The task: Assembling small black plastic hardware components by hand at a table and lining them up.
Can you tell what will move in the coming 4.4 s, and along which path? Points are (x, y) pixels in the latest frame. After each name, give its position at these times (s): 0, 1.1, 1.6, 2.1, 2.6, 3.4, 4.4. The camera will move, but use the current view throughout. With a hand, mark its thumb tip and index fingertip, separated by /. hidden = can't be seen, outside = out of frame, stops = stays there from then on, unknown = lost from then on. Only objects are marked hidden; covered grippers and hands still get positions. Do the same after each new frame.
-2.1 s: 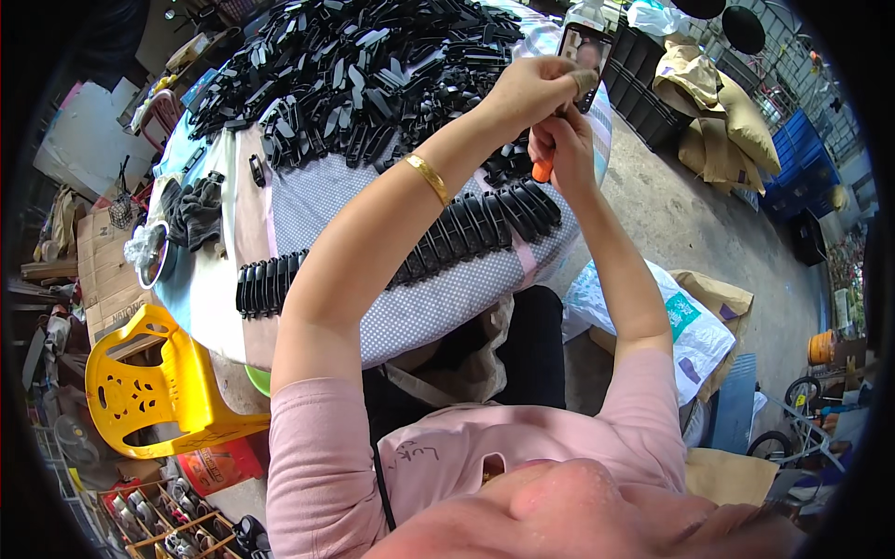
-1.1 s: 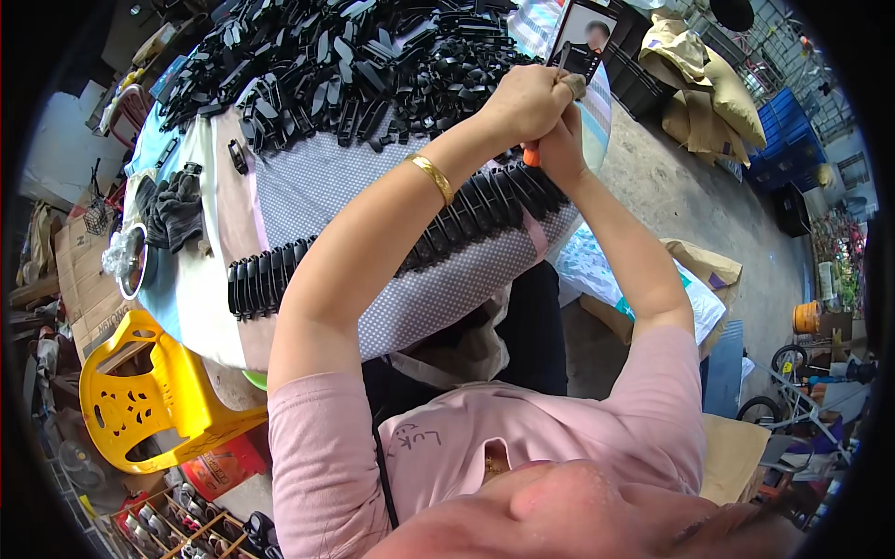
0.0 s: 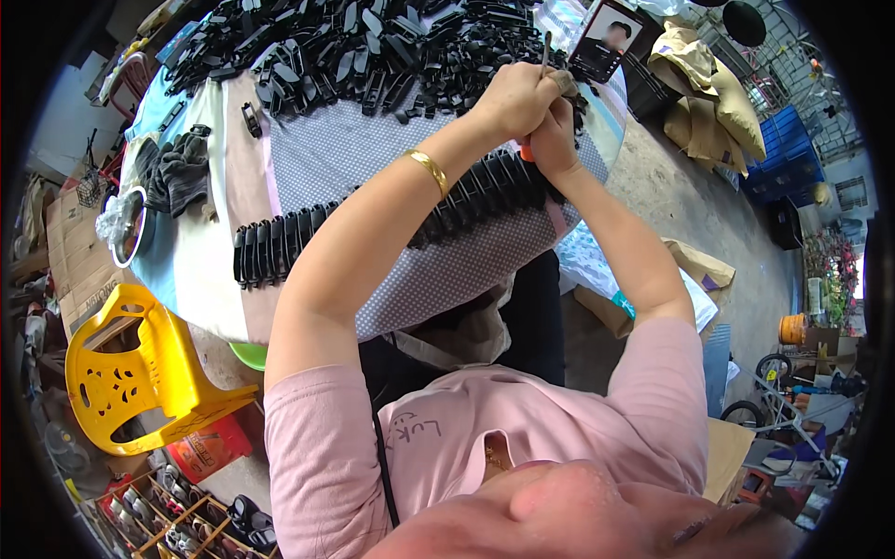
orange-handled screwdriver: (527, 150) (495, 144) (476, 149) (459, 157) (447, 167) (425, 171) (378, 181)
left hand: (558, 82)/(566, 91) (513, 73)/(525, 83) (486, 74)/(508, 81) (470, 75)/(491, 80) (457, 84)/(477, 87) (420, 99)/(449, 95) (370, 98)/(395, 90)
right hand: (530, 91)/(520, 102) (483, 86)/(473, 100) (459, 90)/(454, 115) (443, 91)/(436, 112) (430, 102)/(424, 128) (400, 106)/(395, 134) (351, 121)/(347, 144)

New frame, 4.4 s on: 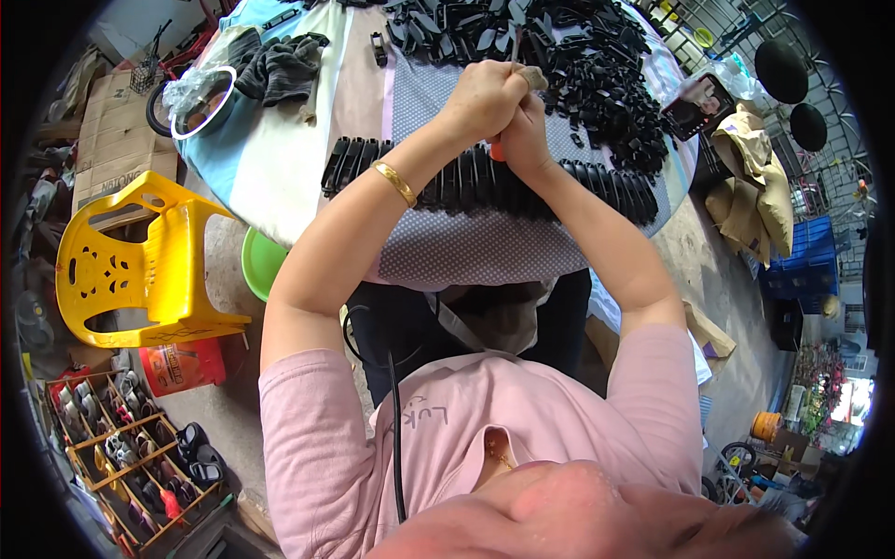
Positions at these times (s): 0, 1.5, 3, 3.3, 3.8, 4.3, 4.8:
orange-handled screwdriver: (498, 148) (451, 148) (408, 137) (393, 134) (377, 134) (364, 134) (364, 127)
left hand: (522, 76)/(538, 80) (453, 71)/(482, 71) (408, 66)/(435, 65) (383, 65)/(414, 60) (368, 65)/(400, 60) (352, 59)/(380, 50) (342, 62)/(374, 57)
right hand: (496, 88)/(482, 106) (432, 84)/(422, 103) (387, 80)/(380, 103) (367, 79)/(362, 99) (352, 77)/(346, 99) (335, 76)/(333, 97) (330, 76)/(329, 101)

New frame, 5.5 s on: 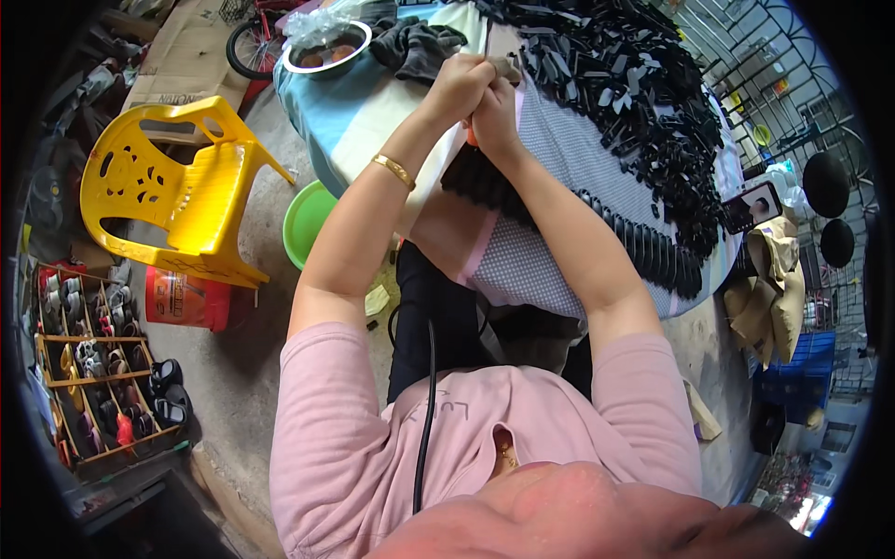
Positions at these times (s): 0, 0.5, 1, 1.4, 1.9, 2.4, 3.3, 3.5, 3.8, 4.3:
orange-handled screwdriver: (473, 136) (536, 115) (527, 121) stops
row of assembled black plastic clips: (643, 249) (643, 249) (650, 261) (635, 290) hidden hidden hidden hidden hidden hidden
row of assembled black plastic clips: (489, 184) (551, 199) (582, 217) (582, 217) (582, 217) (582, 217) (614, 298) (615, 322) hidden hidden
left hand: (492, 65)/(515, 70) (501, 172)/(488, 130) (627, 297)/(654, 238) (625, 315)/(658, 276) (574, 362)/(592, 355) (554, 237)/(559, 206) (593, 267)/(603, 244) (606, 300)/(620, 276) (580, 376)/(605, 361) (569, 368)/(596, 358)
right hand: (473, 76)/(463, 92) (534, 123)/(542, 103) (676, 272)/(692, 267) (642, 310)/(675, 295) (576, 341)/(610, 321) (567, 364)/(569, 343) (579, 331)/(623, 306) (569, 354)/(614, 340) (544, 349)/(570, 323) (574, 348)/(581, 338)

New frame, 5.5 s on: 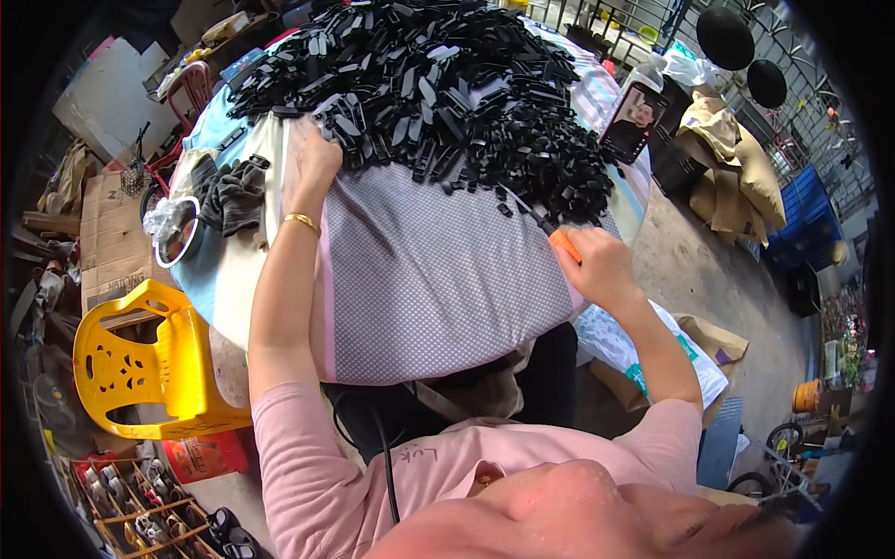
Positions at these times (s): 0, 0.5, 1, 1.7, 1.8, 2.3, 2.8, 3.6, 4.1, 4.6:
black plastic clip: hidden (334, 158) (421, 221) (313, 310) (292, 315) (305, 315) (315, 327) (422, 226) (436, 239) (430, 228)
left hand: (332, 142)/(305, 116) (343, 166)/(339, 148) (423, 231)/(425, 200) (298, 327)/(303, 303) (285, 335)/(287, 314) (373, 340)/(368, 294) (320, 348)/(333, 311) (404, 211)/(416, 194) (426, 227)/(431, 219) (420, 228)/(431, 203)
right hand: (558, 245)/(564, 235) (552, 190)/(560, 181) (472, 196)/(479, 192) (437, 235)/(427, 225) (426, 252)/(418, 244) (436, 348)/(427, 342) (485, 330)/(474, 324) (445, 201)/(434, 189) (442, 199)/(436, 190) (451, 200)/(448, 189)

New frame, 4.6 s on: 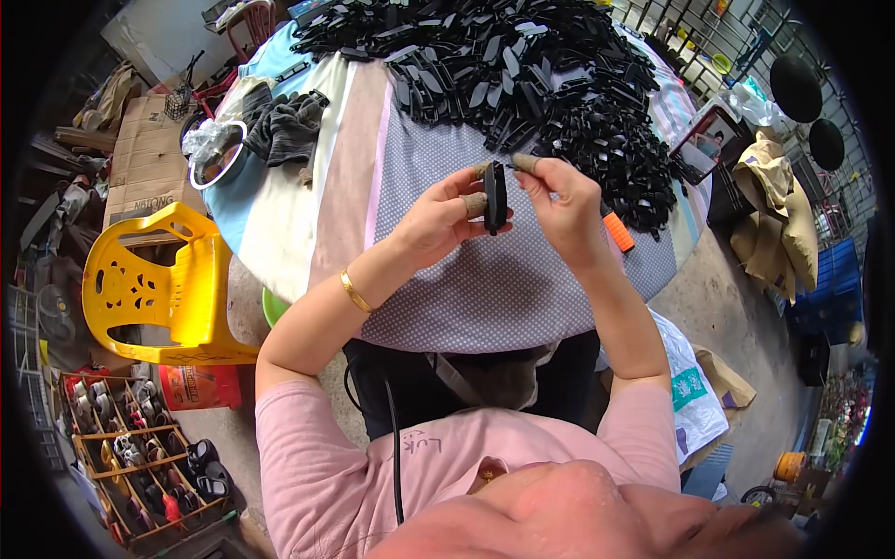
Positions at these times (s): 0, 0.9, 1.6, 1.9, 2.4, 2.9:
black plastic clip: (495, 197) (488, 206) (504, 228) stops
black plastic clip: hidden hidden hidden hidden (462, 150) (484, 171)
left hand: (486, 194)/(499, 171) (482, 199)/(498, 183) (518, 145)/(500, 130) (513, 144)/(506, 127) (465, 167)/(465, 143) (480, 159)/(494, 146)
right hand: (523, 173)/(523, 161) (497, 204)/(500, 193) (518, 185)/(526, 171) (543, 170)/(543, 162) (532, 181)/(534, 170) (534, 168)/(528, 148)

